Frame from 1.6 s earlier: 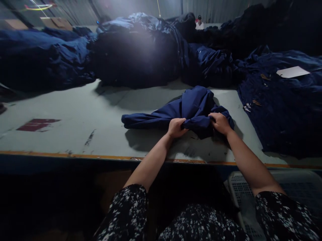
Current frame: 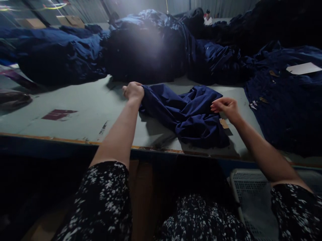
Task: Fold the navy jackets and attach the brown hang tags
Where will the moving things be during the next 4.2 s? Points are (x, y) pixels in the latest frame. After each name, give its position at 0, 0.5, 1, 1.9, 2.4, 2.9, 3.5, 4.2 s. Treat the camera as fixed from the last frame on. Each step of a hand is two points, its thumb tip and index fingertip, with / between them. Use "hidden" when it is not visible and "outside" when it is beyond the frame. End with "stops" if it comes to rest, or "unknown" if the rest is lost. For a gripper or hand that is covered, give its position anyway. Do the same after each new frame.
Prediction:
navy hooded jacket: (189, 114) (198, 118) (195, 130) (196, 115) (196, 114) (190, 109) (191, 119) (193, 120)
left hand: (145, 81)/(143, 87) (177, 120)/(176, 118) (165, 116)/(157, 107) (174, 117)/(177, 112) (162, 110)/(161, 108) (100, 64)/(99, 67) (189, 103)/(184, 102) (185, 110)/(184, 103)
right hand: (213, 102)/(212, 105) (206, 91)/(206, 90) (197, 111)/(191, 103) (214, 102)/(214, 102) (208, 106)/(207, 103) (208, 106)/(207, 103) (209, 103)/(204, 101) unknown

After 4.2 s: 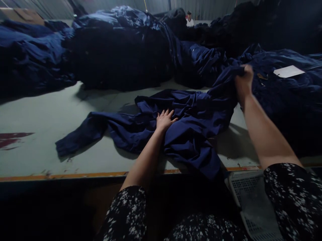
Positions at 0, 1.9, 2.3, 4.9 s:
navy hooded jacket: (186, 127) (186, 136) (186, 133) (184, 127)
left hand: (177, 118)/(174, 110) (153, 102)/(155, 101) (136, 89)/(134, 93) (143, 79)/(139, 79)

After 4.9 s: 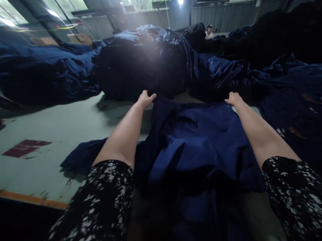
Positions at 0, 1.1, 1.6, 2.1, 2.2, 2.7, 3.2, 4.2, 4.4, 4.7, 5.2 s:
navy hooded jacket: (196, 147) (196, 147) (191, 146) (197, 146) (199, 146) (197, 141) (202, 146) (209, 171) (207, 151) (203, 179) (198, 147)
left hand: (158, 93)/(154, 92) (170, 122)/(168, 113) (185, 126)/(181, 117) (185, 124)/(178, 116) (185, 124)/(178, 115) (183, 121)/(179, 114) (198, 154)/(193, 139) (186, 188)/(190, 178) (161, 138)/(165, 136) (124, 144)/(150, 160) (187, 153)/(179, 138)
right hand: (225, 98)/(228, 95) (221, 118)/(220, 113) (204, 98)/(204, 97) (204, 103)/(202, 99) (206, 105)/(207, 101) (211, 112)/(210, 104) (215, 155)/(212, 142) (246, 196)/(238, 187) (265, 146)/(247, 149) (258, 162)/(248, 174) (215, 158)/(215, 141)

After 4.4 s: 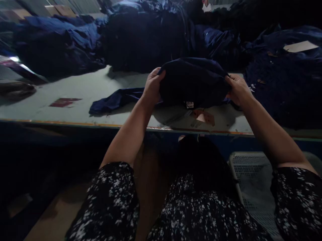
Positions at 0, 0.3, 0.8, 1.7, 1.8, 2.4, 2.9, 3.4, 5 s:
navy hooded jacket: (194, 82) (191, 98) (192, 100) (183, 99) (180, 99) (173, 98) (173, 97) (174, 94) (178, 97)
left hand: (166, 71)/(168, 73) (146, 70)/(160, 88) (183, 103)/(177, 95) (167, 93)/(161, 88) (165, 93)/(159, 89) (210, 105)/(210, 95) (210, 104)/(213, 96) (209, 78)/(210, 80) (169, 79)/(164, 78)
right hand: (225, 72)/(218, 83) (221, 82)/(219, 98) (203, 105)/(204, 97) (200, 105)/(199, 98) (199, 105)/(197, 99) (230, 102)/(234, 98) (246, 80)/(243, 82) (231, 77)/(226, 84) (229, 99)/(226, 97)

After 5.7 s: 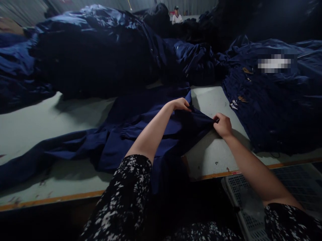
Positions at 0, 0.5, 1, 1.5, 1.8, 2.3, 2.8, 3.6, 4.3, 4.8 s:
navy hooded jacket: (158, 131) (154, 124) (154, 124) (154, 123) (156, 124) (160, 128) (161, 128) (164, 128) (179, 127) (182, 123)
left hand: (192, 111)/(187, 107) (194, 99)/(190, 100) (195, 100)/(193, 98) (195, 98)/(195, 97) (183, 126)/(186, 125) (147, 120)/(142, 118) (145, 120)/(146, 115) (158, 129)/(156, 120) (163, 128)/(160, 119) (130, 139)/(130, 133)
right hand: (213, 122)/(211, 121) (216, 121)/(215, 120) (215, 121)/(214, 117) (212, 132)/(208, 133) (211, 132)/(206, 134) (216, 122)/(211, 117) (216, 122)/(211, 121) (185, 121)/(186, 112) (192, 118)/(190, 112) (155, 143)/(149, 134)

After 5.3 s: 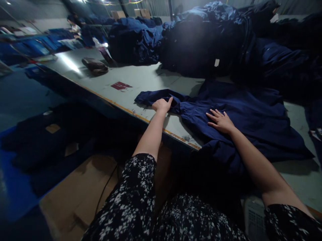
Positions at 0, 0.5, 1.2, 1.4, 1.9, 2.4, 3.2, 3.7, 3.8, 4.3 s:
navy hooded jacket: (239, 120) (241, 120) (232, 119) (234, 121) (237, 121) (234, 119) (228, 119) (227, 119) (225, 118) (229, 118)
left hand: (173, 98)/(165, 104) (169, 83)/(169, 85) (190, 101)/(191, 102) (193, 116)/(192, 110) (186, 115)/(190, 110) (187, 106)/(188, 108) (205, 98)/(201, 99) (198, 96)/(196, 98) (198, 98)/(197, 99) (204, 111)/(205, 105)
right hand: (208, 123)/(205, 114) (208, 123)/(206, 113) (256, 123)/(251, 123) (263, 116)/(257, 109) (289, 102)/(284, 99) (273, 138)/(268, 136) (268, 126)/(268, 122) (269, 121)/(268, 116) (264, 121)/(265, 120) (269, 114)/(269, 112)

